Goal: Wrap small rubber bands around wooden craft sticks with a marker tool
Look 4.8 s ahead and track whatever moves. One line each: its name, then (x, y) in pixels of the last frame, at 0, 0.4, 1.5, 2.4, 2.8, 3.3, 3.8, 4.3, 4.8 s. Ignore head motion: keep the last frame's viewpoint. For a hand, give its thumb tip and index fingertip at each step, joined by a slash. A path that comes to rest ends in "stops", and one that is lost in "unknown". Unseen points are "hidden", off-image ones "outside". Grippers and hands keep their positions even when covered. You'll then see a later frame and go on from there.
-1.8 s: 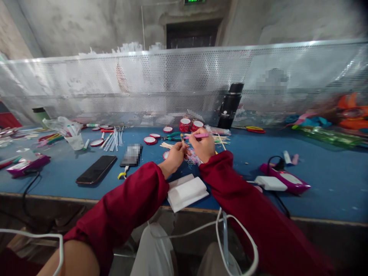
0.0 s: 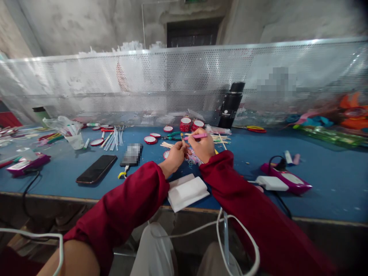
short wooden craft stick: (183, 140) (182, 140) (182, 140) (183, 140) (182, 140) (182, 140) (183, 140) (187, 141) (190, 149)

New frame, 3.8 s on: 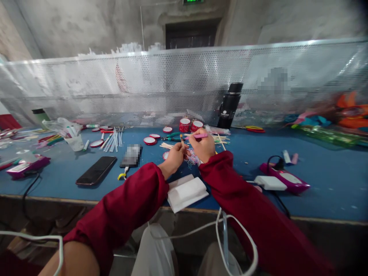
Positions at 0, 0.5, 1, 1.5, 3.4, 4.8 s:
short wooden craft stick: (182, 141) (187, 142) (190, 149) (189, 149) hidden hidden
right hand: (191, 136)/(193, 139) (190, 133)/(192, 134) (189, 135)/(194, 134) (188, 135)/(193, 134) (180, 136)/(179, 135) (181, 138)/(179, 135)

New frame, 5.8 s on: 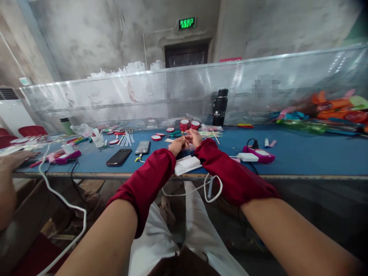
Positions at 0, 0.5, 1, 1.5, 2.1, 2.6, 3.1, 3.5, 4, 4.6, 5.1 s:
right hand: (187, 127)/(184, 130) (189, 131)/(188, 134) (189, 131)/(189, 134) (190, 132)/(189, 134) (193, 131)/(191, 134) (191, 133)/(190, 135) (188, 132)/(186, 135) (191, 134)/(189, 135) stops

